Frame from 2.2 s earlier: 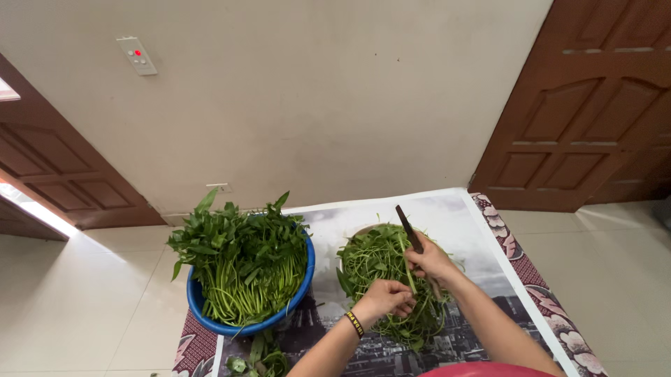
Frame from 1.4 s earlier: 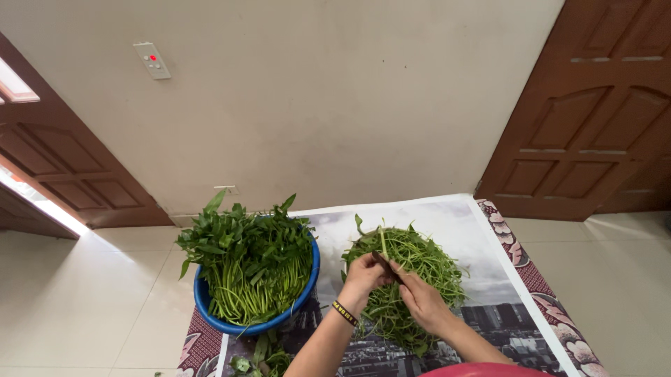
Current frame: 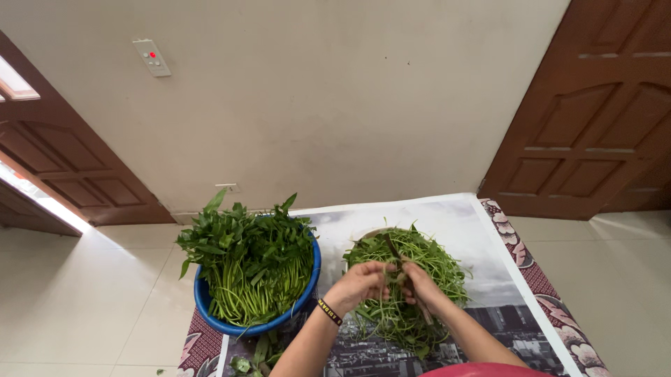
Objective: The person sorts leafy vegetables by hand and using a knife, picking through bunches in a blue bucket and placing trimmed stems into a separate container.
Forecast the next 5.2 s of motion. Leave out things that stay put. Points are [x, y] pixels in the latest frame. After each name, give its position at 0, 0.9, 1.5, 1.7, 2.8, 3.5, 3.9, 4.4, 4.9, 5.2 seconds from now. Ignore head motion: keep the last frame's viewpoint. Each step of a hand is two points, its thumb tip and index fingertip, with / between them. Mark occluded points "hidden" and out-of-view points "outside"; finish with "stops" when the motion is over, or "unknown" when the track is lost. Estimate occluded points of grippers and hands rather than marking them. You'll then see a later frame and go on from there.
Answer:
long dark knife: [407, 276] [402, 279] [398, 268] [398, 266] [391, 281] [394, 302] [388, 292] [392, 282] [408, 269] [422, 265]
water spinach stem: [390, 272] [380, 257] [393, 272] [394, 274] hidden hidden hidden hidden hidden hidden
water spinach stem: hidden hidden hidden hidden [315, 265] [383, 270] [384, 280] [385, 286] hidden hidden
left hand: [384, 280]/[392, 269] [379, 269]/[383, 268] [393, 289]/[391, 258] [395, 294]/[393, 256] [313, 279]/[316, 278] [382, 272]/[382, 276] [380, 282]/[384, 281] [382, 292]/[383, 271] [367, 281]/[361, 254] [247, 278]/[238, 278]
right hand: [403, 264]/[398, 271] [399, 283]/[398, 259] [403, 274]/[397, 255] [405, 269]/[398, 255] [395, 292]/[384, 269] [399, 312]/[391, 282] [399, 307]/[391, 278] [397, 287]/[389, 264] [412, 257]/[401, 263] [423, 257]/[420, 249]

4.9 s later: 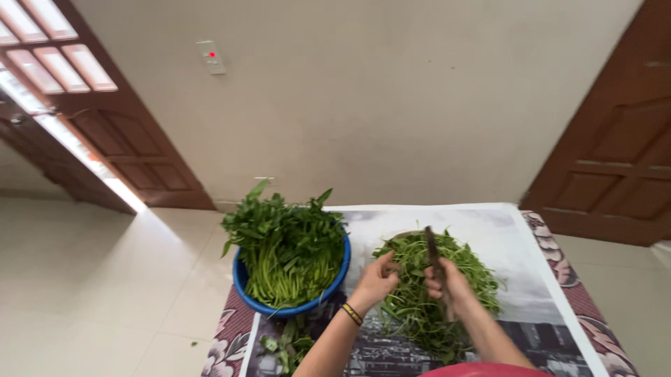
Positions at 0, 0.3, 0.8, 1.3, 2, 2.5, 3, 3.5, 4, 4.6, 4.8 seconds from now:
long dark knife: [438, 270] [453, 267] [405, 296] [398, 294] [420, 278] [419, 278] [424, 276] [432, 272] [448, 273] [444, 285] [443, 287]
water spinach stem: hidden hidden [356, 263] [393, 268] [414, 282] [403, 256] [419, 276] [422, 275] hidden hidden hidden
left hand: [396, 277]/[392, 250] [282, 263]/[274, 262] [351, 270]/[354, 271] [387, 263]/[389, 266] [409, 294]/[413, 264] [401, 266]/[404, 264] [415, 279]/[419, 264] [413, 278]/[414, 252] [258, 277]/[254, 280] [282, 272]/[269, 278] [276, 275]/[263, 280]
right hand: [443, 259]/[431, 264] [455, 259]/[452, 251] [404, 286]/[391, 270] [410, 311]/[399, 278] [423, 280]/[419, 257] [426, 297]/[425, 272] [429, 283]/[424, 257] [433, 266]/[425, 264] [450, 263]/[440, 268] [450, 280]/[438, 268] [449, 280]/[440, 268]

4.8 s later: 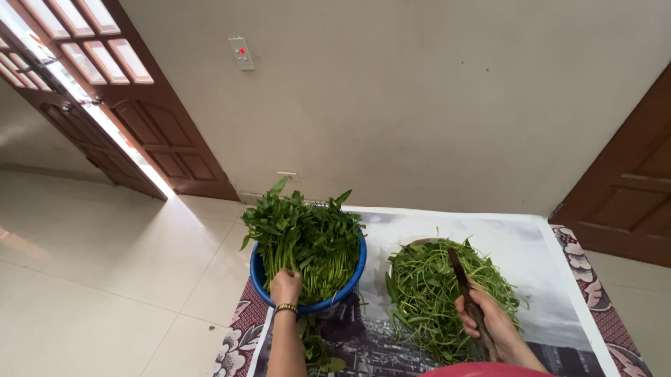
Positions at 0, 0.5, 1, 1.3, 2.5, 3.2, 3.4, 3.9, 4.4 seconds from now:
long dark knife: [469, 301] [473, 307] [469, 302] [455, 304] [455, 292] [460, 294] [440, 306] [445, 292] [453, 283]
water spinach stem: [283, 258] [405, 269] [448, 279] [436, 258] [446, 295] [429, 269] [435, 268] [439, 286] [447, 295]
left hand: [297, 272]/[285, 276] [404, 299]/[398, 299] [439, 311]/[437, 306] [430, 277]/[434, 279] [441, 309]/[443, 282] [432, 294]/[434, 288] [429, 289]/[432, 287] [434, 302]/[436, 283] [435, 298]/[448, 266]
right hand: [476, 293]/[466, 280] [478, 296]/[468, 313] [470, 288]/[463, 309] [458, 317]/[452, 291] [456, 301]/[452, 275] [459, 290]/[460, 273] [444, 321]/[441, 288] [448, 306]/[446, 277] [453, 285]/[453, 267]

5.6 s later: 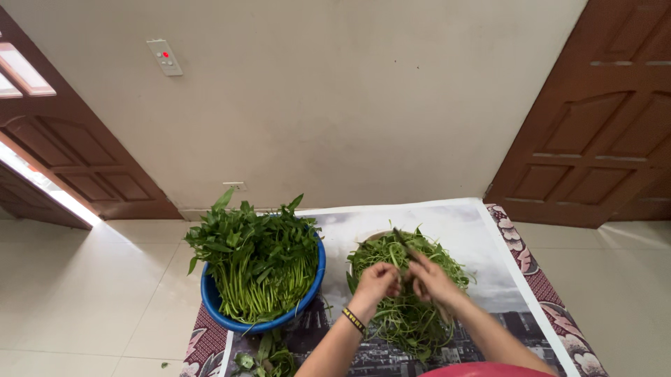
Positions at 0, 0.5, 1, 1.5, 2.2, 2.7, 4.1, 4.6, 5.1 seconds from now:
long dark knife: [415, 263] [401, 275] [406, 274] [402, 274] [434, 273] [418, 271] [227, 353] [281, 372] [364, 329]
water spinach stem: [398, 262] [396, 257] [404, 276] [401, 270] hidden hidden hidden hidden hidden
water spinach stem: hidden hidden hidden hidden [254, 259] [279, 265] outside [245, 303] [353, 260]
left hand: [397, 273]/[399, 275] [394, 267]/[398, 264] [400, 287]/[402, 267] [402, 279]/[402, 268] [270, 274]/[263, 269] [301, 289]/[299, 286] outside [250, 344]/[257, 341] [348, 288]/[352, 286]
right hand: [410, 265]/[411, 249] [411, 291]/[404, 261] [410, 280]/[404, 254] [411, 288]/[404, 258] [421, 261]/[424, 245] [416, 273]/[415, 254] [231, 352]/[224, 337] outside/[275, 356] [378, 344]/[364, 310]

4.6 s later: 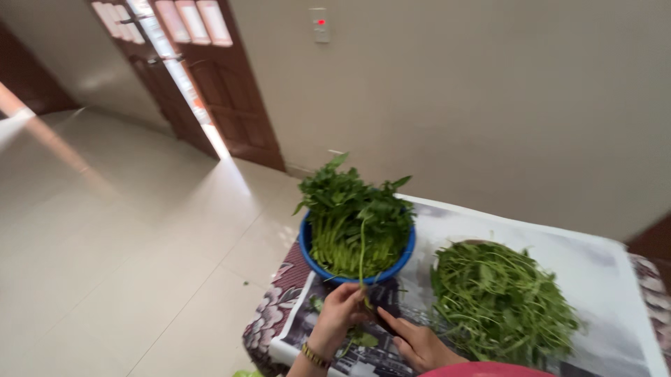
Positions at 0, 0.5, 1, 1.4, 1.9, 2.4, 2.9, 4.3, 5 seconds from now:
long dark knife: [386, 326] [473, 329] [512, 326] [509, 320] [520, 312] [524, 323] [524, 314] [565, 306] [562, 309]
water spinach stem: [363, 257] [480, 261] [525, 281] [512, 299] [510, 312] [502, 272] [519, 298] [528, 318] [529, 302]
left hand: [358, 292]/[362, 292] [466, 284]/[469, 285] [505, 300]/[508, 302] [502, 319]/[508, 312] [503, 336]/[511, 309] [499, 290]/[500, 289] [513, 306]/[517, 306] [521, 324]/[524, 321] [525, 318]/[524, 320]
right hand: [398, 339]/[385, 310] [483, 351]/[480, 312] [515, 349]/[517, 311] [513, 339]/[515, 306] [525, 314]/[523, 296] [533, 319]/[513, 316] [525, 330]/[532, 296] [542, 312]/[559, 281] [547, 304]/[559, 282]

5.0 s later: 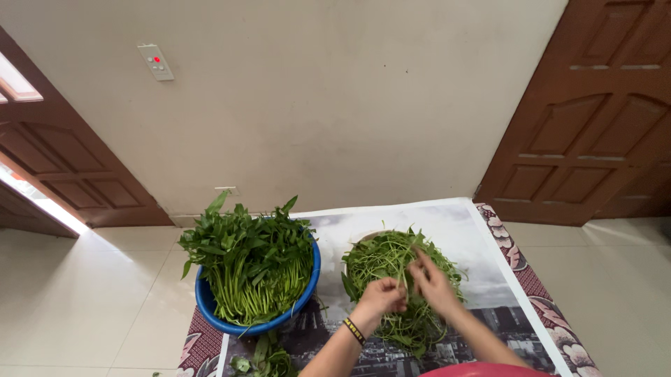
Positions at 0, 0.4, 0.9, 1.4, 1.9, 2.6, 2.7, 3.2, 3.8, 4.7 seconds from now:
long dark knife: [425, 268] [405, 285] [415, 278] [413, 277] [443, 278] [398, 290] [386, 296] [313, 316] [265, 328] [327, 286]
water spinach stem: [403, 272] [398, 259] [411, 289] [409, 287] hidden hidden hidden hidden hidden hidden
water spinach stem: hidden hidden hidden hidden [237, 264] [281, 265] [298, 275] [284, 319] [258, 344] [310, 303]
left hand: [404, 288]/[404, 290] [399, 272]/[400, 273] [406, 305]/[409, 269] [407, 294]/[408, 260] [254, 276]/[245, 276] [297, 300]/[294, 300] [308, 311]/[303, 312] [295, 364]/[296, 366] [253, 363]/[257, 362] [301, 352]/[297, 346]
right hand: [413, 270]/[416, 246] [416, 304]/[410, 273] [421, 289]/[415, 266] [416, 275]/[408, 260] [427, 261]/[428, 248] [397, 284]/[388, 268] [387, 288]/[377, 274] [304, 322]/[297, 301] [251, 345]/[254, 300] [311, 292]/[323, 256]

